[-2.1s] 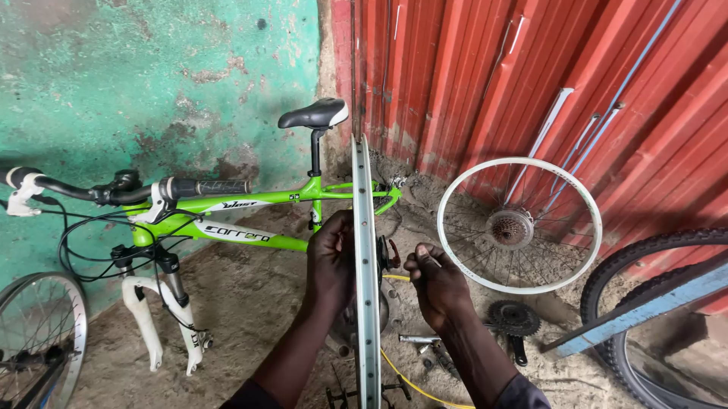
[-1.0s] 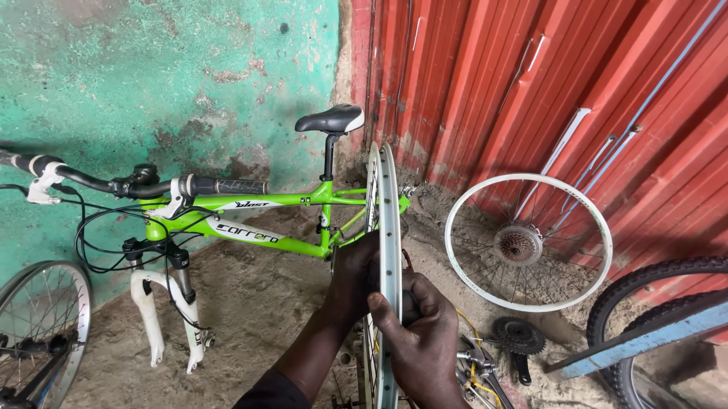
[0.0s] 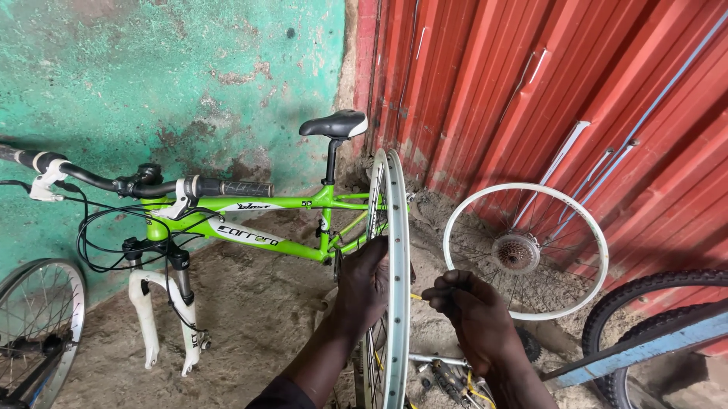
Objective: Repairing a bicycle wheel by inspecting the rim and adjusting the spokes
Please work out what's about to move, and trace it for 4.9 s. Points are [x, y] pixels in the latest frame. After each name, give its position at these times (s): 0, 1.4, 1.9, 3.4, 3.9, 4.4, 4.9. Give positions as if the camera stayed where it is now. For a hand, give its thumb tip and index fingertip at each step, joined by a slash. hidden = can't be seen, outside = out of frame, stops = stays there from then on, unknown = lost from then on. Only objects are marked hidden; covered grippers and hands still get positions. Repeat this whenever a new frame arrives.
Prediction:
silver bicycle wheel with black spokes: [391, 282] [392, 284] [394, 280] [373, 290] stops
left hand: [391, 257]/[399, 255] [400, 261]/[407, 264] [390, 268]/[398, 262] [389, 255]/[402, 265] [391, 258]/[398, 271] [387, 257]/[387, 275] [389, 257]/[396, 269]
right hand: [449, 295]/[445, 281] [465, 250]/[458, 257] [466, 250]/[457, 245] [399, 241]/[399, 238] [399, 239]/[399, 241] [389, 235]/[408, 238] [401, 247]/[408, 255]

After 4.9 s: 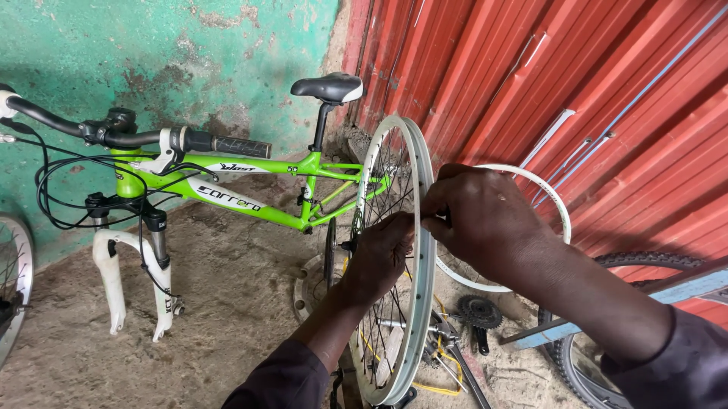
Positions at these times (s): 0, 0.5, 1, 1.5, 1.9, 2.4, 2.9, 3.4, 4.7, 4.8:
silver bicycle wheel with black spokes: [394, 260] [396, 260] [398, 260] [407, 254] [411, 255] [406, 258] [400, 264] [400, 246] [408, 247] [396, 242]
left hand: [415, 226]/[418, 239] [415, 223]/[424, 232] [417, 225]/[424, 234] [417, 223]/[422, 234] [419, 225]/[420, 240] [413, 233]/[426, 229] [414, 237]/[417, 238] [413, 238]/[425, 231] [405, 239]/[407, 247] [398, 234]/[414, 217]
right hand: [432, 216]/[439, 225] [433, 213]/[434, 215] [464, 214]/[452, 212] [426, 229]/[426, 218] [421, 228]/[419, 225] [459, 219]/[464, 209] [441, 230]/[436, 222] [441, 223]/[439, 220] [436, 213]/[442, 221] [436, 205]/[437, 199]

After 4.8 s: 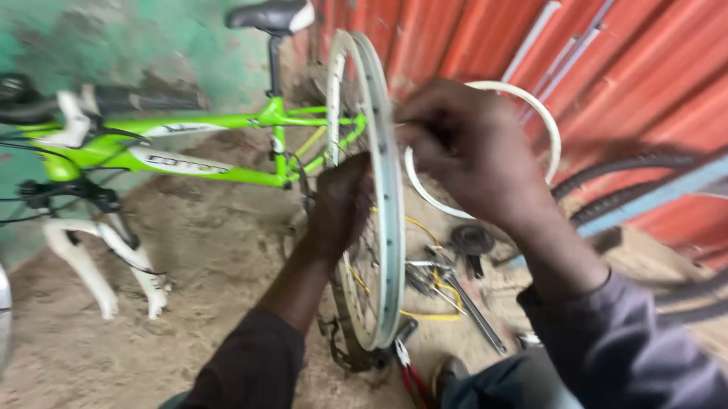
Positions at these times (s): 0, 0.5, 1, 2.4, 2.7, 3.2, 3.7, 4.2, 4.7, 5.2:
silver bicycle wheel with black spokes: [369, 191] [379, 196] [383, 201] [368, 217] [367, 217] [368, 215] [368, 216] [369, 212] [374, 214] [374, 217]
left hand: [370, 181]/[385, 158] [378, 175]/[396, 182] [376, 179]/[395, 187] [384, 183]/[384, 213] [379, 180]/[396, 200] [388, 183]/[386, 217] [388, 185]/[389, 207] [384, 189]/[391, 208] [412, 208]/[418, 210] [389, 207]/[380, 230]
right hand: [404, 137]/[402, 129] [394, 169]/[378, 169] [392, 172]/[386, 173] [406, 174]/[409, 178] [404, 172]/[407, 175] [408, 176]/[410, 174] [457, 151]/[444, 144] [420, 207]/[415, 205] [433, 206]/[430, 206] [427, 184]/[412, 185]

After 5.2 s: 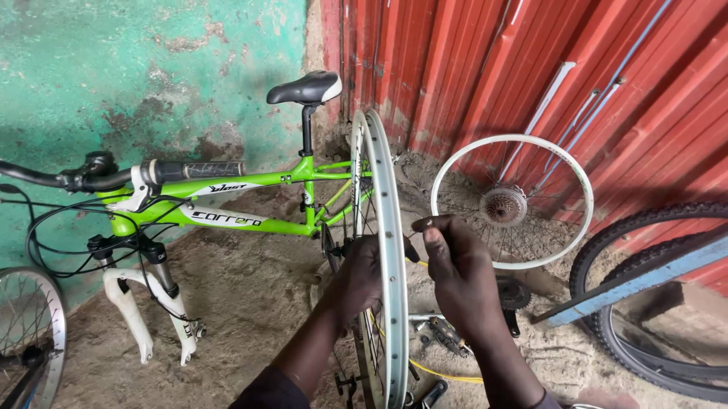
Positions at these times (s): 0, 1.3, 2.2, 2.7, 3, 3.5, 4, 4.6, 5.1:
silver bicycle wheel with black spokes: [383, 261] [381, 253] [380, 243] [383, 245] [383, 245] [381, 247] [382, 261] [391, 268] [385, 267]
thin black spoke: hidden [420, 224] [434, 231] [427, 232] [422, 232] [414, 233] [430, 235] [429, 249] [428, 245]
left hand: [397, 252]/[390, 274] [391, 243]/[403, 265] [395, 253]/[400, 264] [402, 265]/[403, 267] [404, 261]/[400, 271] [401, 249]/[401, 262] [410, 249]/[418, 263] [406, 240]/[424, 255] [412, 270]/[419, 261]
right hand: [428, 233]/[416, 233] [438, 215]/[420, 227] [456, 221]/[428, 250] [431, 238]/[435, 267] [432, 236]/[433, 267] [443, 223]/[430, 230] [458, 228]/[444, 219] [446, 248]/[441, 242] [356, 312]/[361, 304]

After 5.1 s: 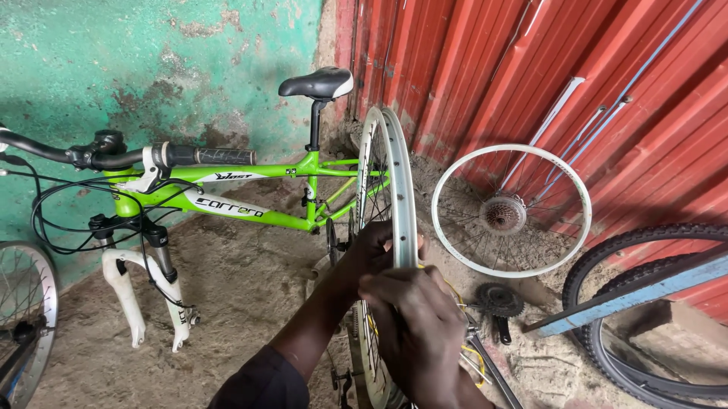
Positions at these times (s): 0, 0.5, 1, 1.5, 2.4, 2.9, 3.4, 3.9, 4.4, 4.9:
thin black spoke: [431, 239] [431, 234] [430, 229] [433, 232] [437, 228] [462, 217] [441, 231] [435, 239] [441, 233] hidden
left hand: [415, 263]/[422, 254] [409, 257]/[415, 243] [407, 240]/[409, 256] [409, 251]/[412, 261] [419, 245]/[417, 261] [420, 243]/[414, 260] [423, 241]/[414, 259] [425, 238]/[413, 256] [427, 229]/[440, 232] [410, 229]/[429, 216]
right hand: [361, 295]/[367, 286] [363, 273]/[365, 259] [473, 220]/[465, 215] [457, 212]/[436, 212] [477, 200]/[451, 243] [488, 218]/[450, 238] [476, 210]/[456, 247] [449, 217]/[444, 259] [480, 202]/[452, 218] [363, 267]/[423, 211]

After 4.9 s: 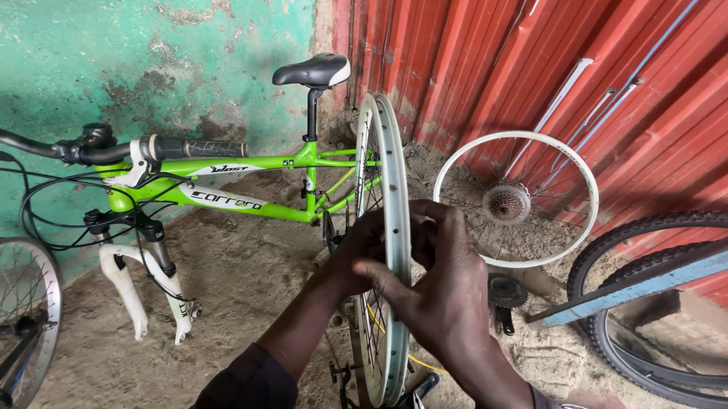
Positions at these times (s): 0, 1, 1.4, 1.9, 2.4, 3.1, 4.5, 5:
left hand: [407, 231]/[427, 216] [360, 258]/[373, 245] [360, 262]/[372, 247] [360, 263]/[372, 247] [359, 266]/[370, 249] [356, 266]/[367, 247] [350, 269]/[361, 248] [399, 239]/[416, 207]
right hand: [357, 273]/[419, 213] [383, 249]/[416, 201] [385, 249]/[417, 203] [385, 246]/[418, 198] [386, 249]/[416, 199] [386, 250]/[416, 199] [473, 230]/[466, 223] [468, 186]/[461, 184]

